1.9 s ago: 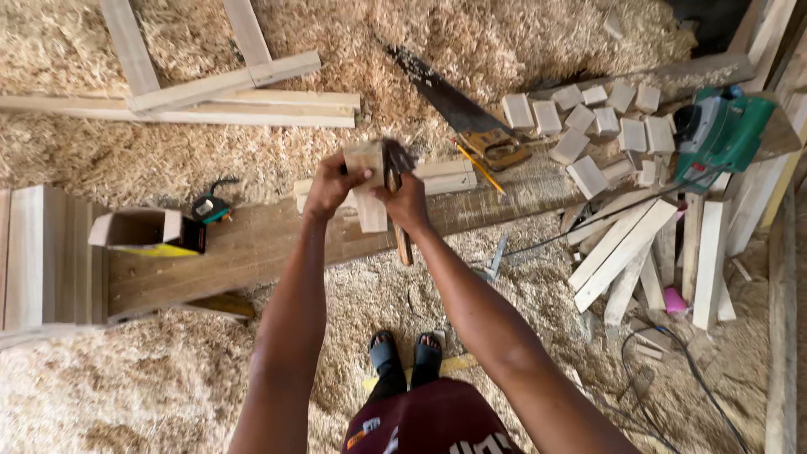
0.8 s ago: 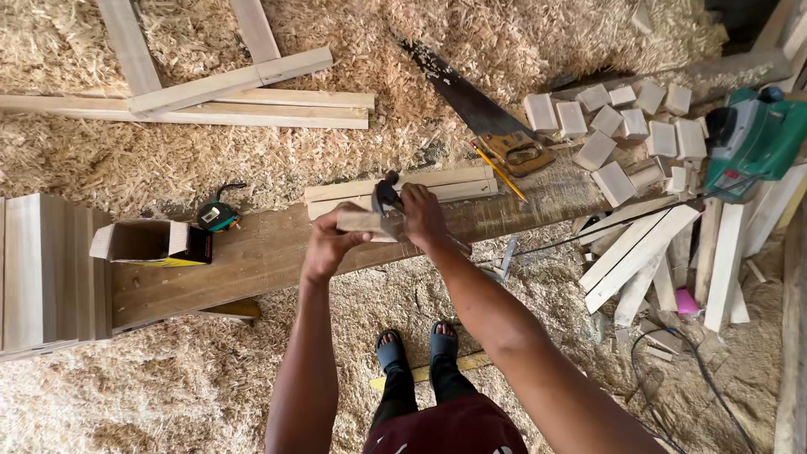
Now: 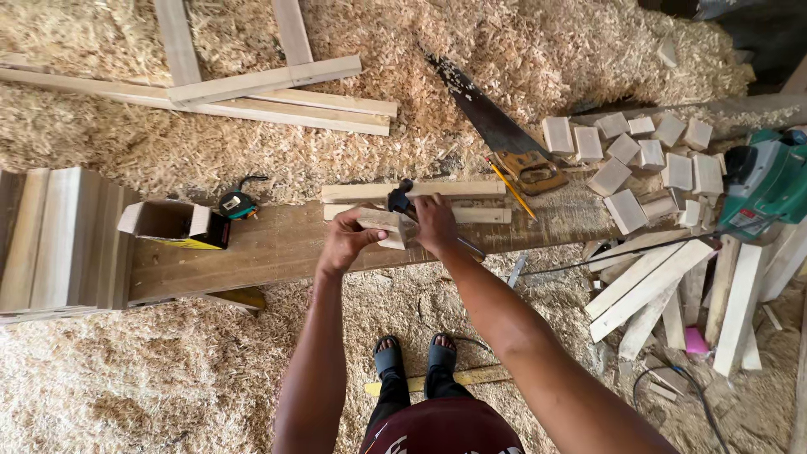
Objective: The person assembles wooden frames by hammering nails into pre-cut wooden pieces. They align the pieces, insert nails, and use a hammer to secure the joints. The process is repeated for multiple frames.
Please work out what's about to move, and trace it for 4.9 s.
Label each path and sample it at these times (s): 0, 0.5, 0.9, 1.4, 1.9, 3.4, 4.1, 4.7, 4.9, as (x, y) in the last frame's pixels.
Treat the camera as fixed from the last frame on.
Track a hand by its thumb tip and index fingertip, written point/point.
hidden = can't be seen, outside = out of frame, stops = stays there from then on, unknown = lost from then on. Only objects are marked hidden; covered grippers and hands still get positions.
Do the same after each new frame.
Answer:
claw hammer with wooden handle: (432, 223) (477, 189) (478, 152) (475, 147) (466, 148) (423, 207) (424, 203) stops
short wide wooden board: (382, 227) (392, 214) (401, 201) (401, 198) (398, 201) (398, 196) stops
long narrow wooden rail with nails: (419, 214) (437, 189) (441, 158) (444, 158) (451, 162) (461, 146) (466, 143) stops
left hand: (387, 234)/(387, 222) (389, 193)/(394, 184) (400, 160)/(402, 153) (400, 156)/(400, 146) (395, 175)/(385, 138) (399, 169)/(396, 147) stops
right hand: (414, 230)/(412, 199) (444, 196)/(445, 181) (455, 168)/(452, 134) (453, 164)/(451, 127) (453, 164)/(442, 130) (405, 171)/(427, 168) stops

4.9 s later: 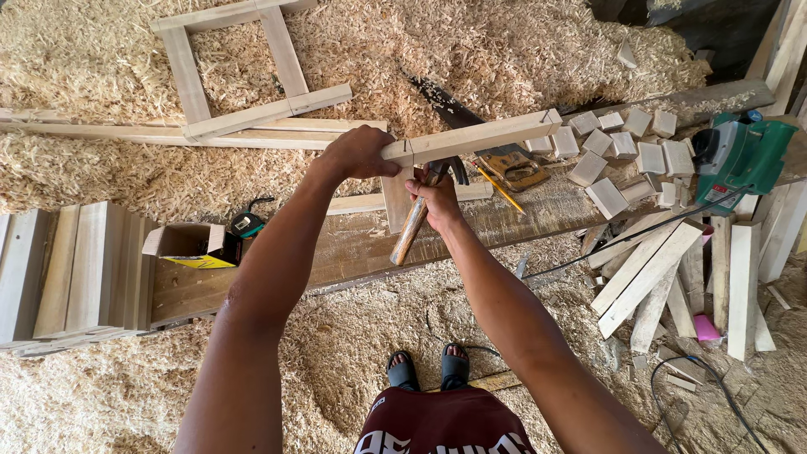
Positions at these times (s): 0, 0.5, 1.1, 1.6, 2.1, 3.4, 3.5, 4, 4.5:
claw hammer with wooden handle: (420, 206) (420, 206) (464, 242) (468, 172) (454, 148) (563, 85) (574, 65) (453, 143) (465, 167)
left hand: (396, 174)/(390, 157) (395, 176)/(390, 158) (401, 173)/(399, 149) (402, 170)/(402, 153) (404, 171)/(403, 155) (405, 172)/(404, 158) (406, 169)/(405, 155) (407, 173)/(402, 157) (414, 163)/(411, 143)
right hand: (400, 175)/(420, 172) (399, 174)/(419, 171) (438, 221)/(437, 211) (442, 166)/(432, 104) (426, 139)/(425, 97) (564, 27)/outside (573, 18)/outside (446, 142)/(440, 92) (455, 144)/(455, 95)

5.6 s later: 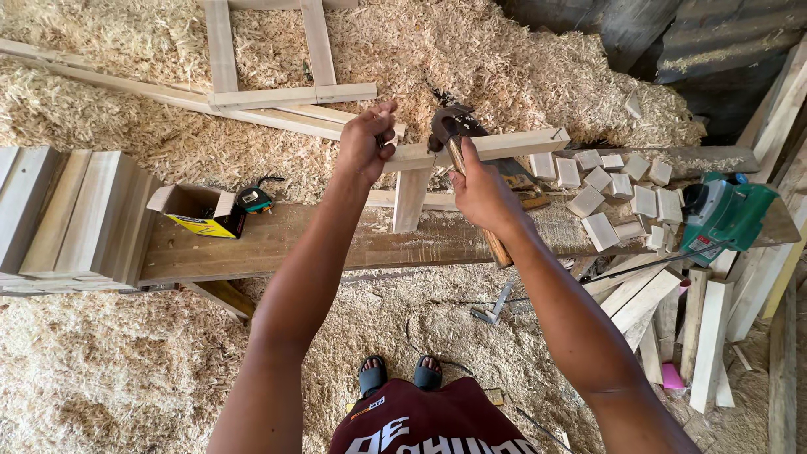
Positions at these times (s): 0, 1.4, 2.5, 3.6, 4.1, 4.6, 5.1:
claw hammer with wooden handle: (469, 183) (472, 157) (490, 101) (501, 91) (480, 182) (485, 185) (523, 81)
long narrow wooden rail with nails: (456, 150) (459, 153) (463, 152) (465, 159) stops
left hand: (388, 118)/(394, 107) (406, 146)/(403, 142) (411, 148)/(409, 146) (390, 152)/(410, 125) (400, 178)/(404, 150) (404, 177)/(405, 157) (401, 181)/(403, 164)
right hand: (451, 174)/(469, 137) (448, 158)/(461, 113) (468, 102)/(476, 47) (475, 96)/(488, 34) (467, 192)/(469, 162) (485, 213)/(492, 168) (503, 139)/(535, 66)

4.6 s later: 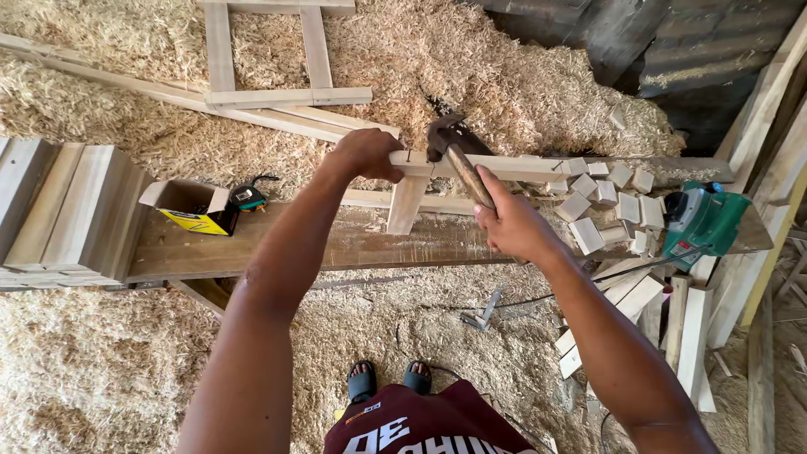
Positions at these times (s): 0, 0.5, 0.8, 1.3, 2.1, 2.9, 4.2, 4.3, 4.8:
claw hammer with wooden handle: (477, 187) (514, 83) (460, 161) (460, 149) (484, 130) (515, 83) (463, 180) (467, 151) (463, 152)
right hand: (477, 214)/(484, 171) (496, 138)/(526, 69) (471, 191)/(471, 131) (470, 180)/(470, 122) (486, 164)/(493, 101) (500, 154)/(513, 97) (467, 198)/(461, 142) (478, 184)/(474, 128) (466, 184)/(464, 132)

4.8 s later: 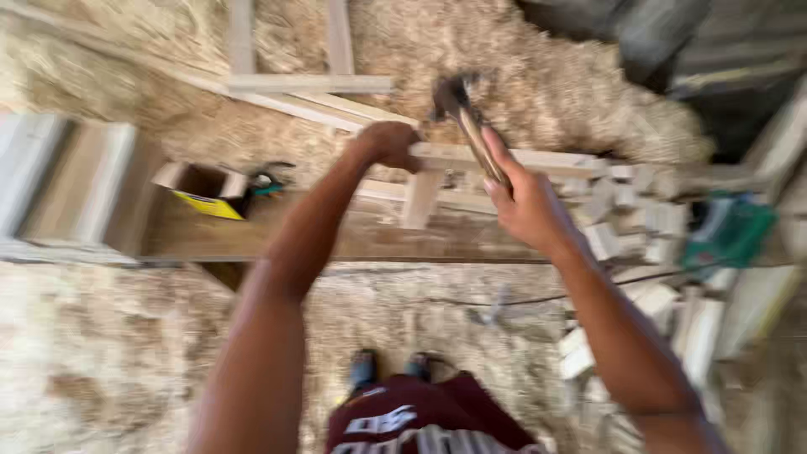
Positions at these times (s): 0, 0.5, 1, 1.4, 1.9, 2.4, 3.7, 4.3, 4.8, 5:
claw hammer with wooden handle: (483, 151) (465, 179) (474, 184) (565, 97) (515, 144) (504, 142) (489, 184) (479, 185) (471, 193) (474, 190)
long narrow wooden rail with nails: (479, 159) (475, 164) (474, 160) (473, 153) (472, 155) (470, 155) (474, 161) (467, 157) (458, 145) (459, 145)
left hand: (414, 175)/(417, 156) (412, 178)/(418, 154) (432, 174)/(426, 157) (438, 174)/(423, 157) (437, 175)/(425, 161) (434, 176)/(424, 155) (436, 177)/(427, 154) (431, 176)/(415, 158) (421, 171)/(402, 158) (422, 169)/(401, 155)
right hand: (484, 184)/(486, 131) (469, 211)/(465, 158) (473, 212)/(477, 160) (554, 136)/(592, 63) (518, 178)/(517, 126) (506, 176)/(511, 124) (482, 212)/(487, 152) (478, 213)/(484, 181) (466, 216)/(470, 183) (468, 213)/(473, 177)

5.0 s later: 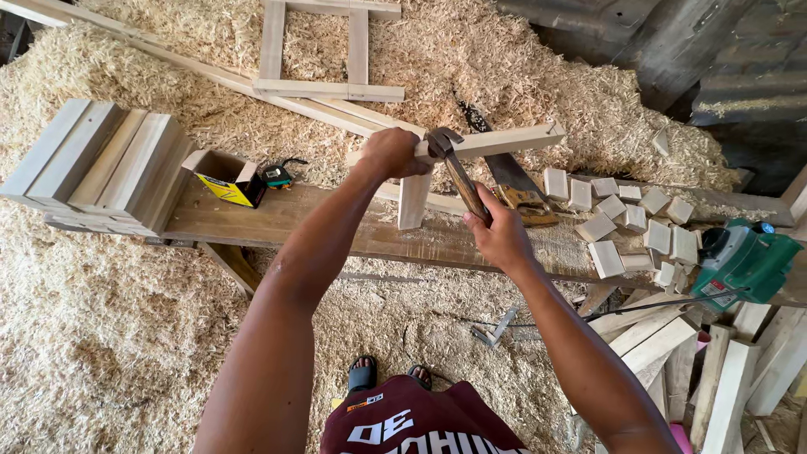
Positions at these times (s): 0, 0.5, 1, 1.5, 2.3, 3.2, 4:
claw hammer with wooden handle: (464, 187) (440, 166) (419, 167) (406, 180) (393, 173) (399, 174) (399, 174)
short wide wooden board: (414, 198) (410, 186) (407, 193) (403, 191) (390, 177) (399, 185) (399, 185)
long narrow wooden rail with nails: (459, 148) (449, 127) (418, 125) (424, 138) (411, 129) (400, 132) (400, 132)
left hand: (427, 172)/(409, 159) (413, 146)/(420, 130) (402, 138)/(400, 131) (401, 153)/(396, 147) (366, 157)/(365, 157) (103, 141)/(102, 144) (110, 168)/(93, 173)
right hand: (464, 213)/(472, 180) (439, 190)/(448, 167) (421, 199)/(432, 189) (412, 211)/(426, 195) (390, 187)/(404, 165) (124, 145)/(131, 122) (89, 159)/(97, 136)

